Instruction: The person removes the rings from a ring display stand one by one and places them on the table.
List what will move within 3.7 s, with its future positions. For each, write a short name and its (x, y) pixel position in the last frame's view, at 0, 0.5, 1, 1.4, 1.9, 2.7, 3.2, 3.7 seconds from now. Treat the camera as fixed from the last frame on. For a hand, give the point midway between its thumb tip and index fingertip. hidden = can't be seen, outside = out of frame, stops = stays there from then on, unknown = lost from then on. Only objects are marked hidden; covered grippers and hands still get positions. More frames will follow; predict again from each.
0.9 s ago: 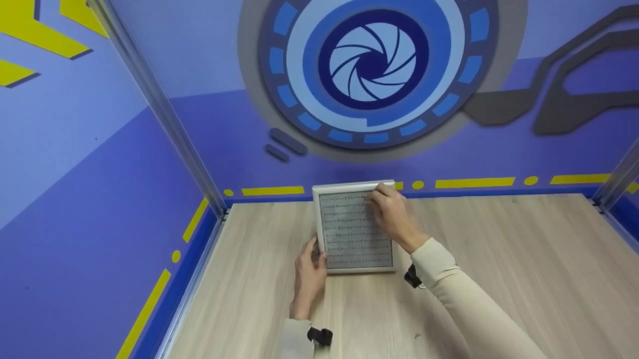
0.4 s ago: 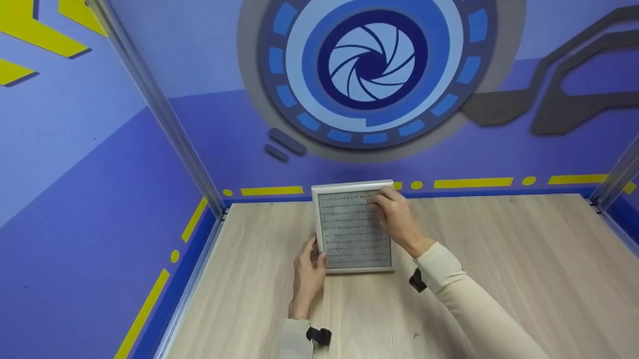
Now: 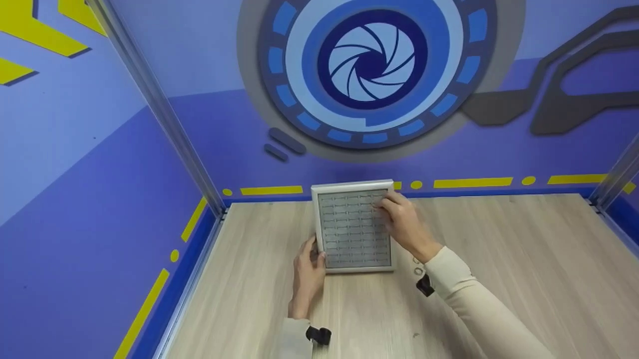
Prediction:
small metal ring: (375, 207) (387, 218) (404, 231) (416, 243) (429, 257) (442, 280) (444, 285) (444, 286)
right hand: (380, 211) (394, 225) (411, 237) (422, 251) (435, 264) (447, 287) (448, 290) (450, 291)

